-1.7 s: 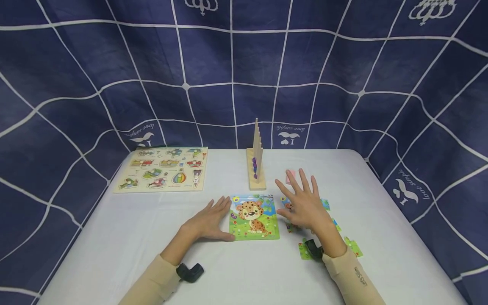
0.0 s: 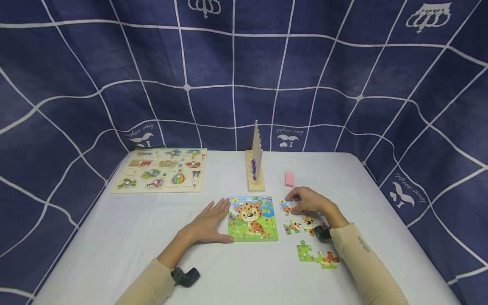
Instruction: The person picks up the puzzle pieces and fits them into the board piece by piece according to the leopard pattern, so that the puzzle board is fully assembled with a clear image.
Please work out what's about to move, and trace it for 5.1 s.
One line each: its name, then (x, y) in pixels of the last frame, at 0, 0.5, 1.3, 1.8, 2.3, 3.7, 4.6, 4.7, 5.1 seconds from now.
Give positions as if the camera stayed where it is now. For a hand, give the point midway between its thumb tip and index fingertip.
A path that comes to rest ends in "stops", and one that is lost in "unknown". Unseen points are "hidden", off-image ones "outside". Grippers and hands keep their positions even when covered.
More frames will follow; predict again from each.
corner puzzle piece with sky, yellow emblem and leopard ear: (289, 207) (289, 206) (283, 208) (274, 209) (260, 209) (239, 205) stops
right hand: (287, 209) (287, 209) (283, 210) (274, 211) (259, 212) (238, 208) (237, 208) (237, 207) (243, 208)

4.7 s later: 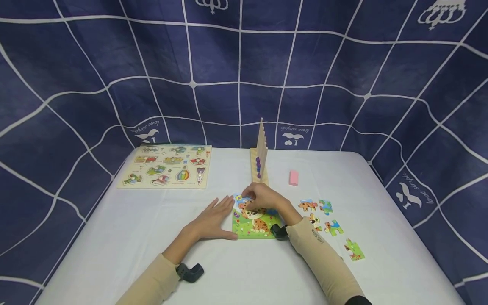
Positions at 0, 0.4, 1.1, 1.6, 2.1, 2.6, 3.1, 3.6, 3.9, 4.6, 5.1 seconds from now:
puzzle piece with spotted leopard forehead: (308, 205) (308, 205) (308, 205) (308, 205) (309, 206) (308, 205) (309, 206) (308, 206) (307, 205) (297, 205) (285, 202)
right hand: (241, 205) (247, 205) (280, 207) (304, 209) (311, 209) (311, 209) (312, 210) (312, 210) (310, 210) (301, 209) (288, 206)

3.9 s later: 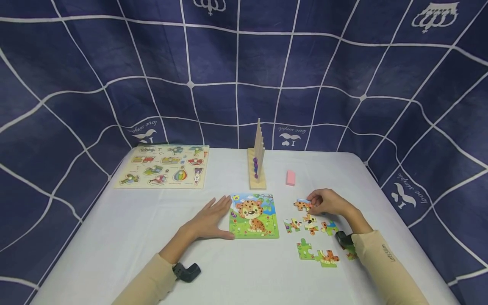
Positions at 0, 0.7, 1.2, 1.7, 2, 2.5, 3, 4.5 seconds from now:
puzzle piece with spotted leopard forehead: (303, 205) (294, 205) (282, 202) (263, 201) (257, 202) (254, 202) stops
right hand: (307, 210) (298, 209) (285, 205) (264, 204) (257, 205) (253, 206) stops

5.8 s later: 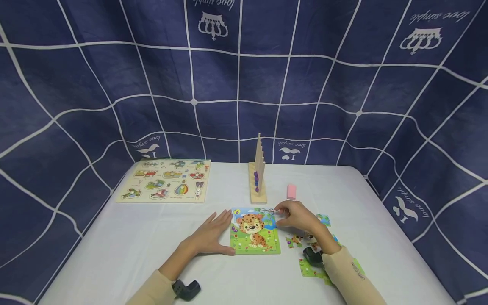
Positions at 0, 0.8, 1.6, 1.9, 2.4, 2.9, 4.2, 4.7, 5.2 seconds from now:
blue and green corner puzzle piece with tree: (324, 220) (324, 220) (325, 221) (326, 222) (325, 222) (326, 222) (286, 220) (271, 219) (269, 219)
right hand: (274, 220) (310, 225) (322, 226) (324, 227) (326, 228) (326, 227) (286, 223) (268, 222) (265, 222)

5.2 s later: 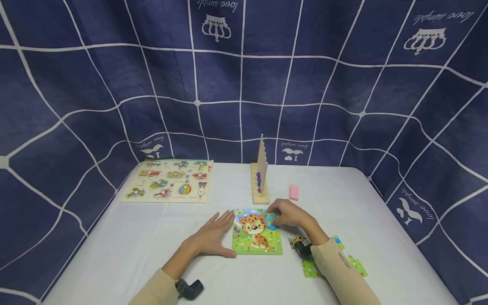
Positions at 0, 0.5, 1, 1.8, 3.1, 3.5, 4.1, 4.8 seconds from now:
right hand: (267, 222) (268, 221) (267, 222) (267, 222) (277, 227) (286, 234) (293, 241) (298, 247)

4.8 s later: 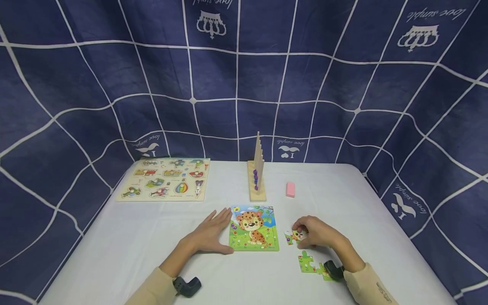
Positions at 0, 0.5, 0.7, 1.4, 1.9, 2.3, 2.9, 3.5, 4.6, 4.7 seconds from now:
puzzle piece with purple flower and leopard cheek: (294, 236) (294, 237) (295, 237) (294, 236) (293, 234) (290, 233) (276, 227) (254, 225) (241, 225) (241, 224)
right hand: (295, 244) (295, 244) (296, 244) (296, 243) (295, 242) (291, 239) (279, 234) (256, 230) (241, 230) (241, 230)

